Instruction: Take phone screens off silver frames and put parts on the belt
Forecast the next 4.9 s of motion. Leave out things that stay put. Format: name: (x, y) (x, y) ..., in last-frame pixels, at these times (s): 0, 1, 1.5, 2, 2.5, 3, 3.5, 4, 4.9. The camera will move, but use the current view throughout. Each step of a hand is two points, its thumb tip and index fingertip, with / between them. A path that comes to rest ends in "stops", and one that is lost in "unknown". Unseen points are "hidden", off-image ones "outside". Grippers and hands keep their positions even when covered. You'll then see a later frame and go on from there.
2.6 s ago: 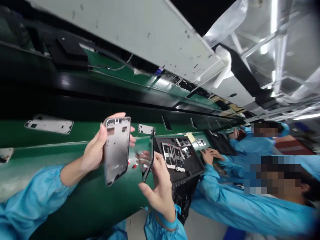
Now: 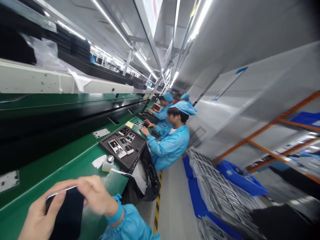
silver phone frame: (65, 213) (32, 203) (45, 177) (89, 134) hidden hidden hidden hidden hidden
black phone screen: (66, 213) (38, 201) (44, 176) (90, 133) (95, 129) stops
silver phone frame: (101, 133) (101, 133) (101, 133) (101, 133) (113, 126) (103, 126) (73, 179) (81, 176) (96, 170)
phone screen with metal back: (117, 148) (117, 148) (117, 148) (117, 148) (118, 148) (123, 143) (107, 150) (91, 152) (93, 156)
right hand: (74, 184)/(79, 197) outside (43, 214)/(50, 224) (118, 150)/(121, 146) (119, 153)/(123, 149) (123, 146)/(125, 149) (117, 150)/(112, 156) (104, 155)/(98, 144) (97, 148)/(97, 152)

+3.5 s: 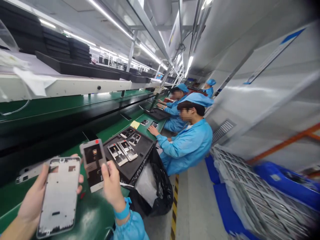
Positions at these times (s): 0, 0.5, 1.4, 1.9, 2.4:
silver phone frame: (59, 196) (72, 190) (94, 180) (92, 180) (53, 179)
phone screen with metal back: (94, 163) (58, 174) (59, 179) (57, 175) (0, 158)
right hand: (104, 163)/(101, 170) (67, 182)/(70, 161) (58, 172)/(65, 173) (59, 168)/(69, 166) (66, 182)/(71, 187)

